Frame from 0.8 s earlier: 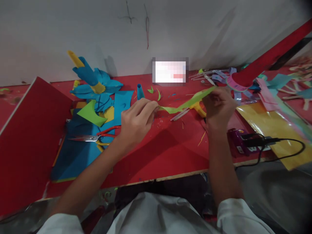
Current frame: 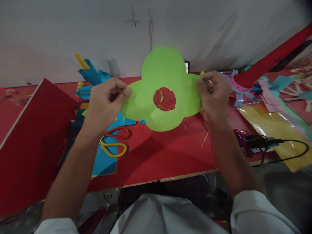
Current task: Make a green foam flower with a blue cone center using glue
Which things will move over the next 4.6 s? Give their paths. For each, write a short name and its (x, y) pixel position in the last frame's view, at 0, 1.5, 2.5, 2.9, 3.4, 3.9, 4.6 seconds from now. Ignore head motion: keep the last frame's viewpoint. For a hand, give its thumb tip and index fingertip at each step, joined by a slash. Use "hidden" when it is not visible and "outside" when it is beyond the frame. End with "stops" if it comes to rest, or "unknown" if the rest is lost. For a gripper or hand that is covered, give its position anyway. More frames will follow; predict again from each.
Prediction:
green foam flower cutout: (164, 98) (147, 114) (148, 117) stops
left hand: (132, 91)/(126, 96) (127, 107)/(125, 110) (129, 111)/(127, 110) (133, 115)/(130, 109) (128, 123)/(126, 115) (123, 124)/(126, 114) (118, 117)/(123, 116)
right hand: (196, 80)/(198, 87) (160, 96)/(165, 101) (161, 102)/(162, 101) (162, 120)/(157, 119) (159, 126)/(154, 123) stops

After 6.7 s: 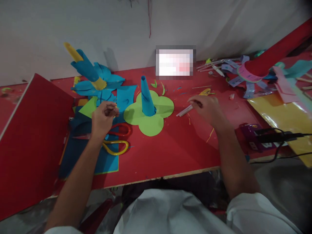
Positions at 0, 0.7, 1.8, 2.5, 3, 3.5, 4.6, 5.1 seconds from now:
slim whitish stick tool: (186, 111) (185, 114) (165, 140) (163, 103) (168, 102) (170, 99) (177, 96) (175, 97)
left hand: (119, 109)/(115, 107) (115, 107)/(112, 118) (120, 109)/(117, 116) (117, 107)/(120, 109) unknown
right hand: (190, 102)/(188, 104) (183, 113)/(183, 115) (166, 139)/(165, 133) (166, 99)/(156, 102) (172, 95)/(168, 95) (172, 95)/(170, 93) (170, 94)/(166, 101) (167, 95)/(164, 101)

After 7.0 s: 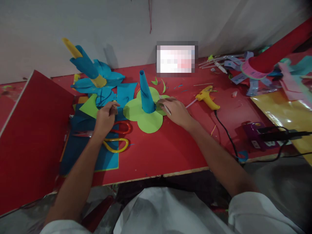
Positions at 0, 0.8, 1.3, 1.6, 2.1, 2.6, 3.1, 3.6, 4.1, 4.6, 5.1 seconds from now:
blue foam cone: (146, 94) (146, 94) (146, 94) (146, 94) (146, 94) (149, 91) (142, 76) (151, 93) (153, 94) (151, 88) (154, 95)
slim whitish stick tool: (166, 109) (167, 98) (163, 100) (165, 99) (163, 102) (172, 95) (183, 88) (164, 101) (164, 100) (178, 92) (167, 100)
left hand: (116, 108)/(120, 106) (119, 109)/(121, 107) (120, 109)/(121, 109) (119, 108)/(122, 107) (121, 104)/(122, 97) (155, 92)/(152, 89) (155, 81)/(142, 76) (159, 97)/(155, 87) (158, 101)/(157, 93) (157, 93)/(149, 90) (160, 100)/(156, 94)
right hand: (162, 106)/(157, 105) (160, 100)/(162, 106) (157, 103)/(160, 108) (159, 101)/(161, 106) (157, 103)/(158, 108) (165, 96)/(167, 102) (178, 88)/(177, 93) (158, 101)/(162, 107) (158, 101)/(161, 106) (170, 92)/(170, 99) (159, 103)/(163, 108)

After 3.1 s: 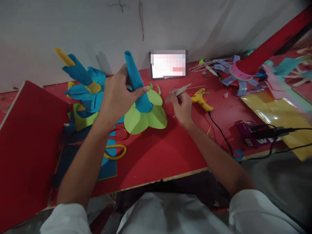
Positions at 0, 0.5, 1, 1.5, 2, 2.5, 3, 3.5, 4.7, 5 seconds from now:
green foam flower cutout: (145, 112) (148, 117) (148, 117) (148, 118) (149, 119) (149, 119) (150, 115) stops
blue foam cone: (137, 84) (147, 99) (148, 100) (146, 95) (150, 101) (150, 101) (149, 94) (149, 99) (145, 92) (148, 99)
slim whitish stick tool: (177, 93) (160, 105) (160, 104) (172, 96) (162, 104) (167, 102) (175, 95) (164, 104) (176, 96) (170, 99)
left hand: (149, 88)/(137, 83) (154, 102)/(150, 93) (153, 107)/(153, 98) (152, 99)/(144, 96) (155, 105)/(151, 99) (154, 106)/(151, 103) (157, 99)/(150, 89) (156, 102)/(149, 93) (155, 99)/(149, 94) (156, 102)/(150, 99)
right hand: (172, 93)/(171, 97) (154, 106)/(158, 111) (154, 106)/(157, 110) (165, 97)/(165, 103) (155, 107)/(159, 112) (159, 105)/(162, 111) (167, 96)/(168, 99) (156, 109)/(158, 112) (169, 96)/(170, 99) (162, 101)/(164, 105)

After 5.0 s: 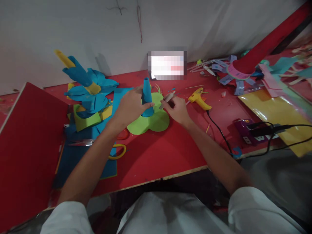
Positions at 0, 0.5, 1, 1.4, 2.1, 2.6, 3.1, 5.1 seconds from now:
slim whitish stick tool: (168, 99) (161, 104) (175, 93) (175, 93) (173, 95) (161, 106) (157, 113) (154, 115)
right hand: (161, 100)/(163, 104) (153, 106)/(158, 111) (169, 92)/(169, 97) (169, 91)/(169, 96) (167, 94)/(168, 99) (156, 109)/(158, 113) (153, 117)/(155, 121) (147, 118)/(148, 120)

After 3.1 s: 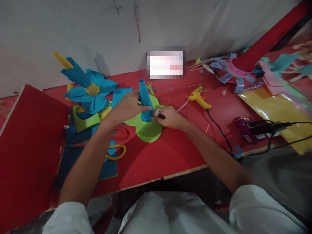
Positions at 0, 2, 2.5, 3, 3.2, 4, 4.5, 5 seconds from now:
blue foam cone: (146, 102) (144, 100) (144, 100) (143, 100) (142, 96) (144, 100) (145, 104) (145, 105)
slim whitish stick tool: (156, 113) (154, 114) (151, 118) (153, 115) (167, 102) (156, 109) (158, 107) (157, 111)
left hand: (152, 107)/(148, 104) (151, 106)/(148, 101) (151, 105)/(148, 101) (149, 104)/(146, 102) (148, 100)/(143, 97) (153, 97)/(141, 101) (154, 106)/(147, 105) (152, 108)/(146, 109)
right hand: (152, 117)/(155, 120) (147, 118)/(147, 120) (143, 121)/(143, 121) (145, 116)/(145, 118) (159, 102)/(157, 106) (152, 112)/(160, 117) (152, 110)/(157, 115) (151, 115)/(158, 120)

